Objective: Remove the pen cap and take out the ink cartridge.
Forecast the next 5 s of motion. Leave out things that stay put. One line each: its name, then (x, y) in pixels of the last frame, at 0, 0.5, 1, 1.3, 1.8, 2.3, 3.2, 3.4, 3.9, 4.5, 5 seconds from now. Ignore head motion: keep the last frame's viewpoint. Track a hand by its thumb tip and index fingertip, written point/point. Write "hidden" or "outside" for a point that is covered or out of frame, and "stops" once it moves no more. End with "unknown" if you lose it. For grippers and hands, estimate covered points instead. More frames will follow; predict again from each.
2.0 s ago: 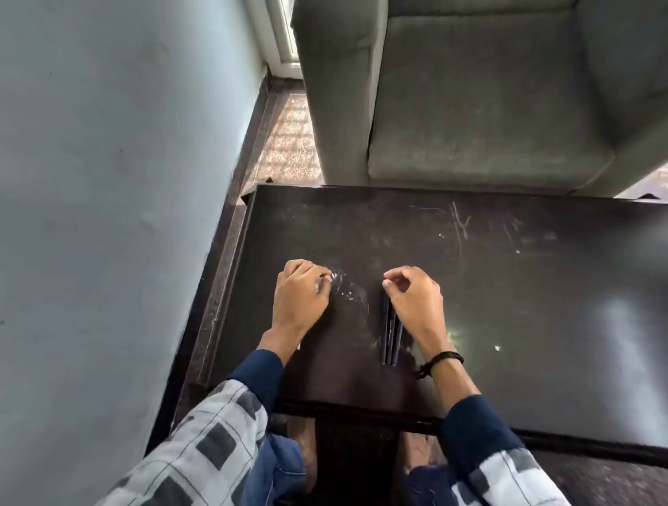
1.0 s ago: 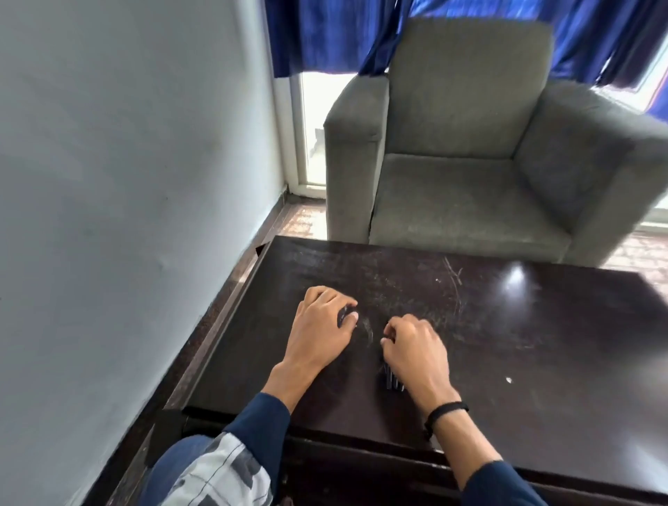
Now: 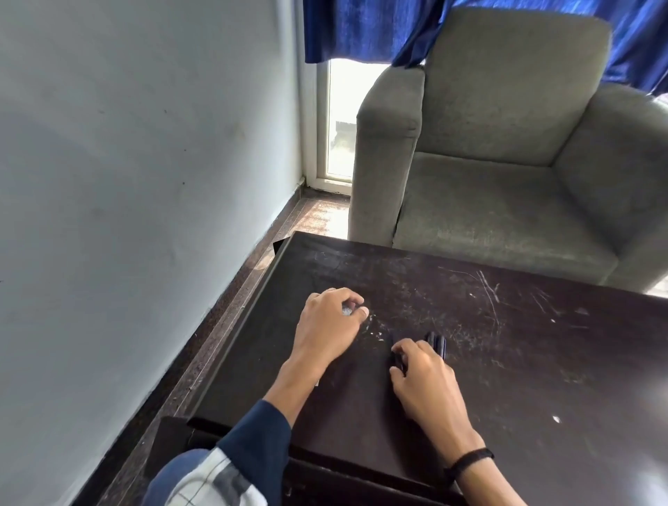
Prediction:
black pen barrel: (400, 363) (390, 342) (396, 350) (392, 348) (390, 343) (420, 377) (388, 328) (353, 302) (363, 285) (361, 289) (358, 285)
black pen cap: (400, 333) (376, 329) (374, 331) (374, 329) (375, 323) (366, 331) (374, 371) stops
black and blue pen tip section: hidden hidden hidden hidden hidden (414, 323) (409, 329) (394, 326) (390, 335) (382, 332) (377, 326)
left hand: (366, 307)/(365, 302) (382, 328)/(384, 323) (381, 328)/(384, 329) (380, 327)/(383, 327) (379, 318)/(383, 317) (377, 335)/(368, 327) (395, 334)/(392, 331) (373, 311)/(368, 301) (377, 317)/(383, 311) (376, 317)/(382, 319) (375, 313)/(377, 318)
right hand: (394, 368)/(393, 352) (385, 342)/(388, 341) (385, 345)/(395, 353) (386, 342)/(399, 350) (384, 335)/(394, 346) (410, 327)/(405, 333) (410, 320)/(403, 331) (402, 329)/(399, 327) (395, 325)/(385, 328) (386, 342)/(384, 349) (381, 333)/(372, 344)

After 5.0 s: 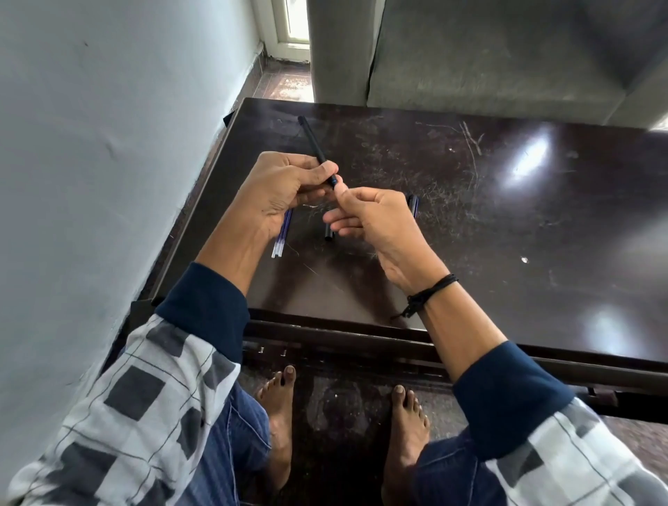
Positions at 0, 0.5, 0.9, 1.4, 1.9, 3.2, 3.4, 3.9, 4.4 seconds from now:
black and blue pen tip section: (335, 184) (337, 187) (339, 185) (340, 186) (341, 187) (338, 184) (338, 188) (344, 180) (356, 175)
right hand: (339, 190)/(331, 205) (338, 194)/(334, 207) (340, 194)/(335, 208) (338, 194)/(335, 208) (337, 194)/(336, 208) (338, 190)/(337, 203) (344, 190)/(333, 206) (352, 187)/(345, 194) (368, 168)/(362, 177)

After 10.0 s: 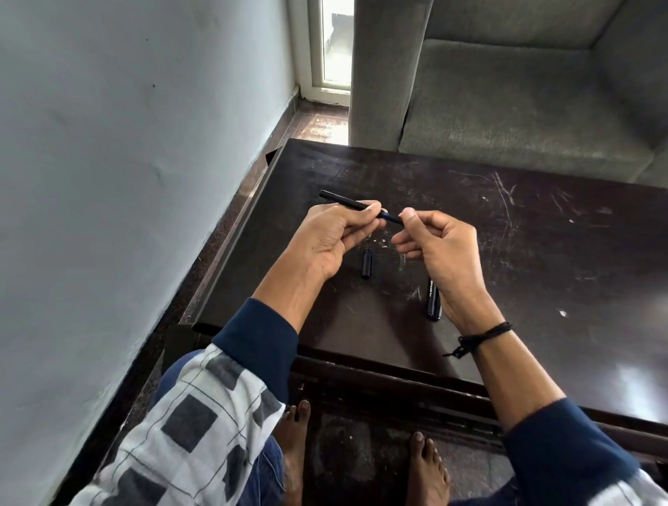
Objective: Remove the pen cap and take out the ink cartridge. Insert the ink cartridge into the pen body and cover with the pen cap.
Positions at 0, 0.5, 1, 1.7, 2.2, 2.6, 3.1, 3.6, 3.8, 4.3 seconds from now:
black pen barrel: (348, 201) (341, 198) (311, 186) (331, 196) (345, 198) (341, 201) (329, 191) (342, 190) (340, 188) (320, 180)
black and blue pen tip section: (394, 218) (397, 222) (427, 220) (392, 274) stops
blue ink cartridge: hidden (381, 215) (365, 197) (386, 211) (400, 221) (412, 216) (473, 250) (458, 284) (452, 284) (450, 286)
left hand: (379, 214)/(379, 210) (369, 207)/(369, 207) (341, 196)/(342, 190) (360, 206)/(362, 200) (373, 211)/(378, 205) (367, 207)/(371, 203) (355, 204)/(361, 197) (363, 206)/(367, 198) (362, 203)/(365, 196) (345, 194)/(345, 189)
right hand: (408, 210)/(401, 220) (409, 222)/(406, 221) (441, 223)/(441, 215) (400, 257)/(410, 252) (406, 229)/(408, 224) (415, 223)/(417, 210) (459, 207)/(459, 223) (455, 245)/(464, 262) (457, 248)/(462, 260) (448, 234)/(441, 240)

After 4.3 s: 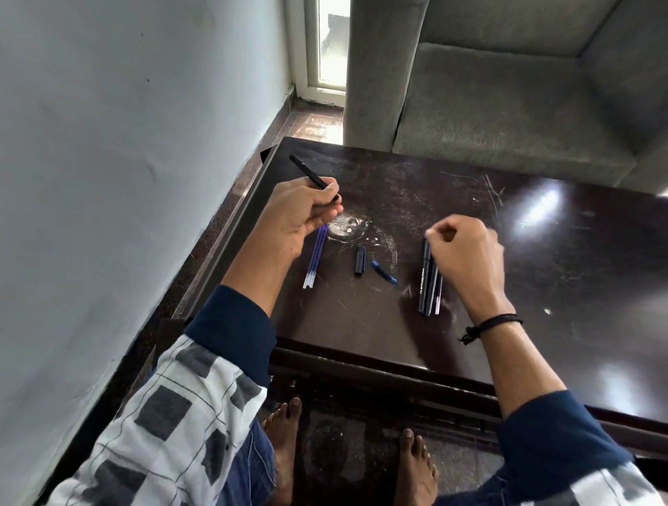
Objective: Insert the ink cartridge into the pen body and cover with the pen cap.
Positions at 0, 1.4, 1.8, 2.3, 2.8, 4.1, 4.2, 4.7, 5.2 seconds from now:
black pen barrel: (313, 177) (285, 166) (296, 166) (313, 172) (342, 184) (340, 194) (347, 199) (346, 199) (337, 191)
blue ink cartridge: (318, 256) (354, 251) (345, 240) (351, 239) (366, 232) (365, 231) (369, 233) (372, 234) (366, 227)
left hand: (338, 192)/(338, 188) (310, 182)/(310, 177) (321, 183)/(322, 179) (339, 190)/(340, 184) (364, 209)/(368, 200) (358, 218)/(360, 212) (366, 225)/(367, 218) (364, 223)/(367, 214) (359, 214)/(361, 209)
right hand: (437, 233)/(431, 238) (342, 294)/(325, 292) (336, 274)/(315, 270) (352, 239)/(349, 240) (367, 233)/(367, 233) (366, 236)/(367, 232) (367, 235)/(371, 231) (368, 238)/(372, 232) (373, 237)/(375, 236)

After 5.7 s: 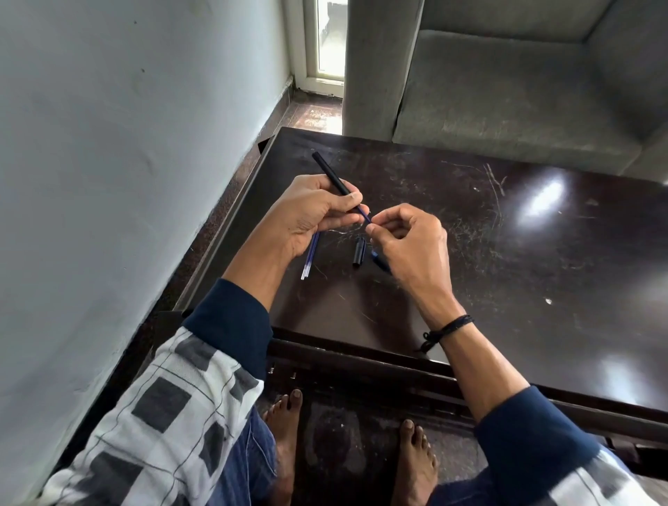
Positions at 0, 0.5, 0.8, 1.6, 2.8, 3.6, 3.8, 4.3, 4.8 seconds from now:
black pen barrel: (334, 179) (311, 166) (316, 167) (321, 169) (332, 175) (341, 183) stops
black and blue pen tip section: (380, 261) (380, 261) (380, 258) (372, 230) (376, 229) (374, 221) stops
blue ink cartridge: (365, 217) (348, 202) (353, 206) (356, 210) (363, 215) hidden hidden hidden hidden
left hand: (358, 201)/(358, 197) (337, 184)/(335, 181) (341, 186)/(340, 182) (346, 190)/(346, 187) (357, 198)/(355, 193) (362, 208)/(363, 202) (362, 209)/(363, 204) (366, 205)/(362, 201) (365, 202)/(361, 201)
right hand: (371, 225)/(373, 224) (364, 262)/(373, 240) (392, 260)/(385, 253) (381, 238)/(369, 220) (386, 236)/(374, 224) (384, 228)/(378, 217) (382, 226)/(375, 220) (377, 224)/(373, 217) (377, 228)/(373, 215)

